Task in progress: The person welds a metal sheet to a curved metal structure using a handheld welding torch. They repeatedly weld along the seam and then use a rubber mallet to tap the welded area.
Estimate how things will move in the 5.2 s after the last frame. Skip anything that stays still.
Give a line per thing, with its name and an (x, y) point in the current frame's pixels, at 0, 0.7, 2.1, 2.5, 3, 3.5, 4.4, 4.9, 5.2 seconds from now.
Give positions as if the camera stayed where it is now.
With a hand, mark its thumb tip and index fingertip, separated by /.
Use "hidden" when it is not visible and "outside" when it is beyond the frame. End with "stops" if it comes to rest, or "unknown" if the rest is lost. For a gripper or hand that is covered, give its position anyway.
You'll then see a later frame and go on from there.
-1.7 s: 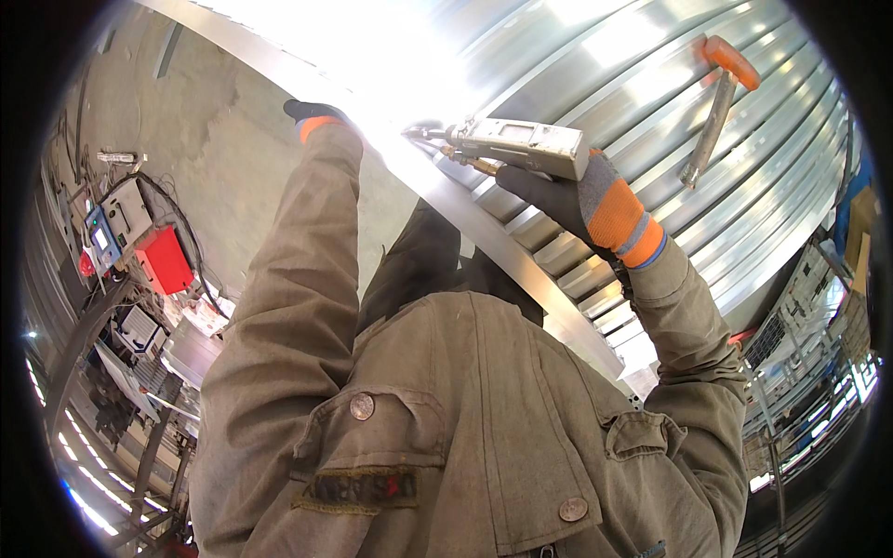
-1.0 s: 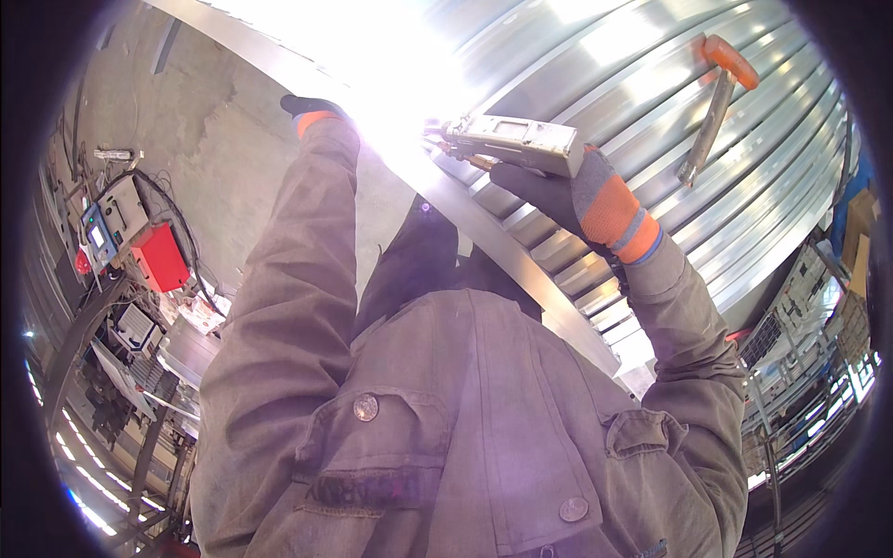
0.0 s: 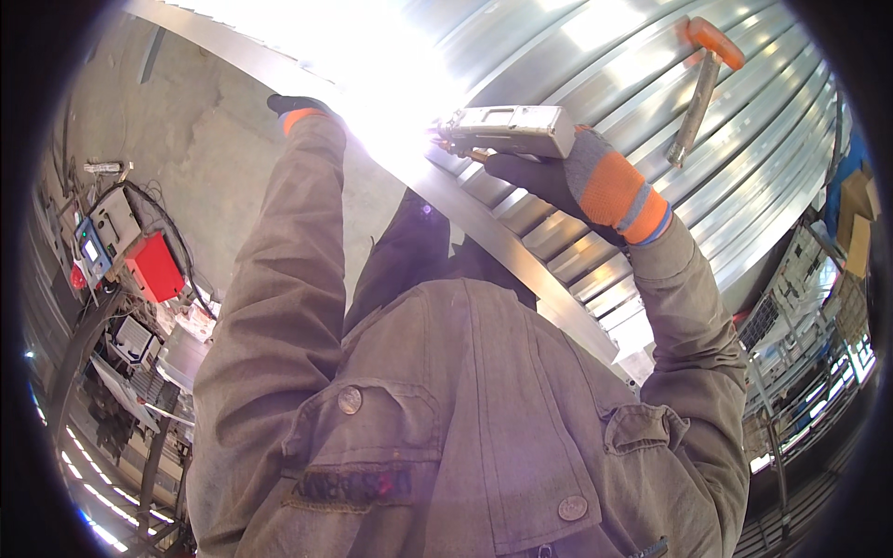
silver handheld welding torch: (504, 130) (498, 169) (539, 183) (554, 194) (711, 206) (699, 168) (695, 181) stops
orange rubber mallet: (706, 77) (706, 77) (706, 77) (706, 77) (706, 77) (706, 77) (606, 148) (456, 186) (466, 187)
left hand: (312, 123)/(299, 115) (305, 85)/(295, 79) (466, 105)/(441, 93) (459, 107)/(430, 100) (451, 112)/(428, 94) (451, 103)/(428, 85) (467, 114)/(430, 112) stops
right hand: (499, 171)/(495, 151) (517, 234)/(535, 187) (534, 228)/(528, 190) (564, 241)/(566, 203) (685, 245)/(719, 223) (680, 190)/(706, 190) (575, 191)/(586, 166) (443, 241)/(454, 218) (452, 237)/(460, 221)

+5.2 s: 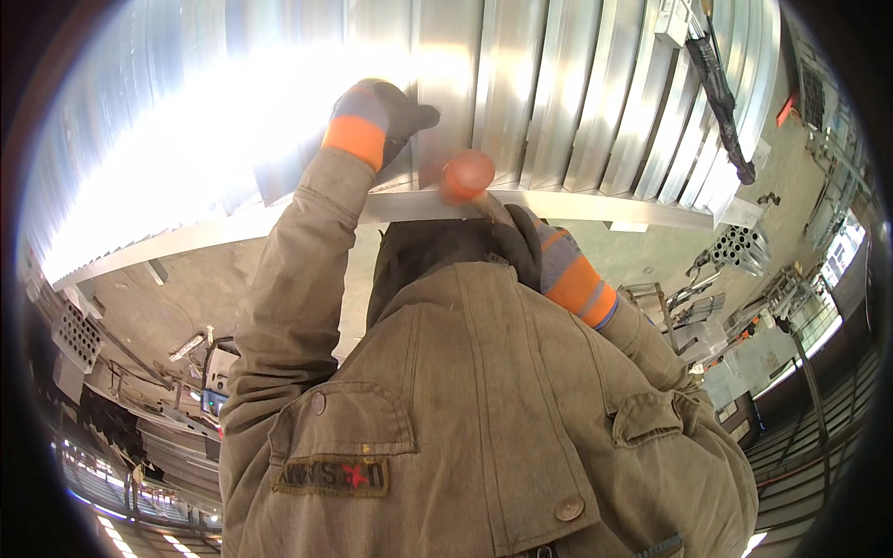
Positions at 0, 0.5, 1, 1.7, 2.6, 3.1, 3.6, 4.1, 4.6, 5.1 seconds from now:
silver handheld welding torch: (673, 15) (673, 15) (673, 15) (673, 15) (673, 15) (673, 15) (673, 15) outside (821, 128) (679, 236)
orange rubber mallet: (480, 194) (486, 191) (472, 203) (555, 178) (580, 189) (735, 82) (735, 49) stops
left hand: (432, 105)/(401, 132) (432, 106)/(400, 130) (428, 102)/(399, 117) (482, 97)/(447, 98) (477, 92)/(445, 104) (442, 90)/(419, 90) (391, 91)/(372, 96) (426, 84)/(401, 106) (451, 84)/(425, 107) (458, 82)/(434, 102)
right hand: (502, 234)/(500, 212) (503, 245)/(499, 214) (493, 241)/(492, 215) (567, 231)/(563, 207) (583, 224)/(588, 209) (732, 107)/(744, 103) (701, 69)/(722, 57) (659, 33)/(668, 10) (782, 142)/(794, 113) (677, 249)/(663, 208)

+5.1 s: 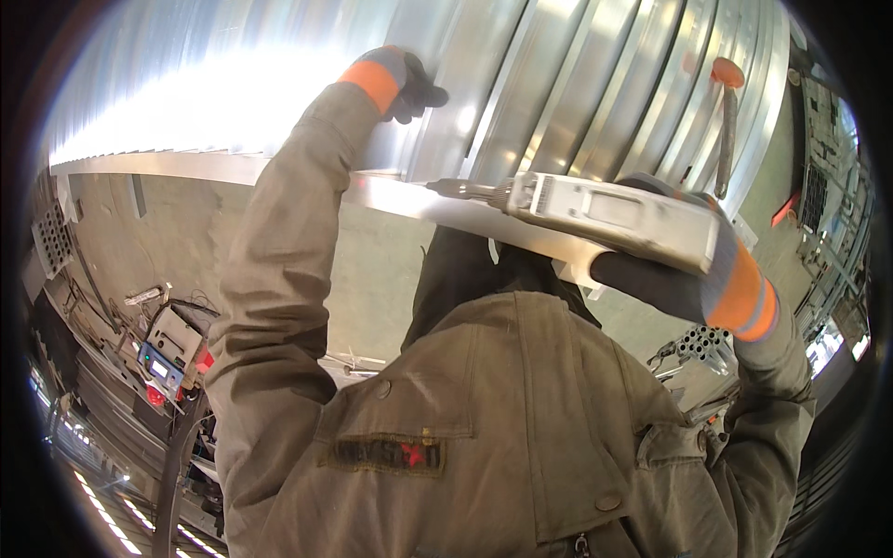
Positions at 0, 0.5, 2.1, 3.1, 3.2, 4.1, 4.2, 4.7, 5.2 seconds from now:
silver handheld welding torch: (593, 212) (521, 149) (509, 150) (520, 151) (520, 151) (511, 153) (511, 153) (514, 158) (504, 148)
left hand: (442, 94)/(416, 110) (444, 96)/(417, 111) (449, 100)/(416, 101) (443, 98)/(415, 101) (443, 97)/(416, 101) (202, 109)/(204, 113) (190, 133)/(186, 153) (200, 168)/(229, 170) (203, 166)/(220, 167)
right hand: (613, 269)/(598, 217) (551, 200)/(533, 173) (527, 200)/(520, 174) (535, 194)/(523, 172) (535, 193)/(522, 171) (536, 196)/(520, 176) (542, 192)/(523, 170) (547, 190)/(518, 159) (534, 182)/(512, 153)

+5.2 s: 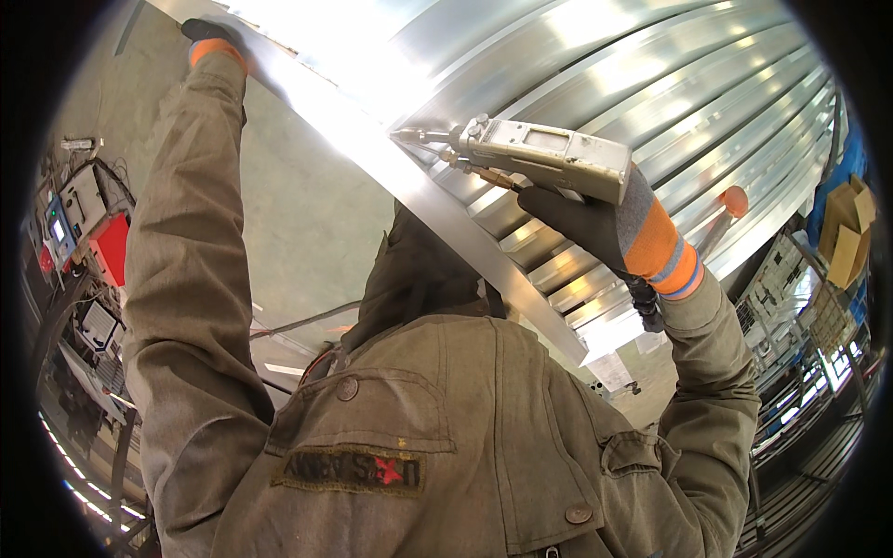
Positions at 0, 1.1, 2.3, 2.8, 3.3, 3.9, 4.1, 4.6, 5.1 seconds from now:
silver handheld welding torch: (537, 152) (533, 152) (539, 158) (539, 160) (540, 164) (532, 149) (544, 150) (502, 104) (492, 104)
left hand: (197, 18)/(210, 30) (231, 46)/(215, 37) (230, 45)/(213, 34) (236, 44)/(214, 32) (217, 38)/(212, 35) (241, 44)/(218, 32) (235, 23)/(218, 26) (190, 24)/(215, 39) (192, 23)/(214, 39)
right hand: (530, 202)/(522, 161) (525, 202)/(512, 155) (533, 204)/(524, 165) (534, 206)/(527, 168) (535, 215)/(527, 172) (528, 208)/(518, 163) (536, 206)/(522, 155) (487, 153)/(482, 108) (484, 148)/(474, 110)

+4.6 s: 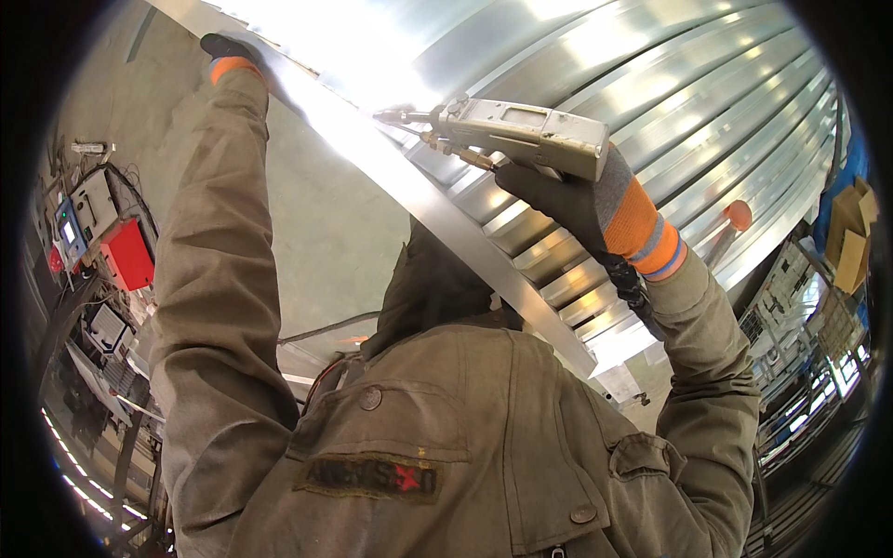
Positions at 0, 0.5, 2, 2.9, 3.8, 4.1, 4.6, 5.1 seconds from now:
silver handheld welding torch: (516, 131) (506, 130) (511, 128) (514, 128) (538, 131) (650, 217) (657, 379) (611, 376)
left hand: (206, 37)/(230, 53) (208, 37)/(230, 53) (238, 36)/(233, 45) (226, 43)/(232, 41) (213, 34)/(235, 43) (220, 31)/(233, 41) (220, 29)/(203, 44) (512, 129)/(461, 125)
right hand: (503, 179)/(497, 134) (500, 173)/(490, 135) (496, 175)/(488, 137) (500, 177)/(496, 132) (528, 190)/(519, 137) (632, 298)/(652, 221) (619, 407)/(666, 353) (586, 396)/(619, 363)

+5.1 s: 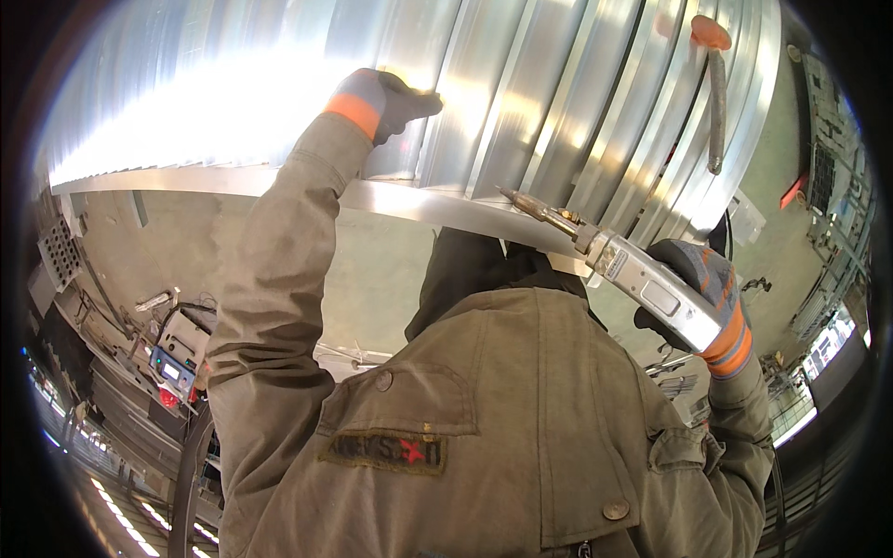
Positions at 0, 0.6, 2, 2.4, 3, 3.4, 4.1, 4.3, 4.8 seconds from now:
silver handheld welding torch: (639, 276) (650, 236) (598, 114) stops
orange rubber mallet: (716, 68) (716, 68) (547, 149) (474, 201) (475, 197) (472, 195) (469, 196) (468, 199) (552, 204)
left hand: (440, 98)/(402, 123) (446, 111)/(413, 129) (446, 111)/(415, 131) (448, 114)/(417, 130) (449, 111)/(419, 126) (451, 102)/(423, 116) (451, 104)/(422, 122) (445, 106)/(413, 128) (491, 128)/(451, 145)
right hand: (640, 308)/(655, 258) (644, 263)/(660, 218) (569, 206)/(568, 183) (501, 240)/(505, 210) (499, 237)/(511, 226) (496, 241)/(508, 228) (493, 239)/(500, 222) (492, 239)/(498, 221) (558, 247)/(564, 225)

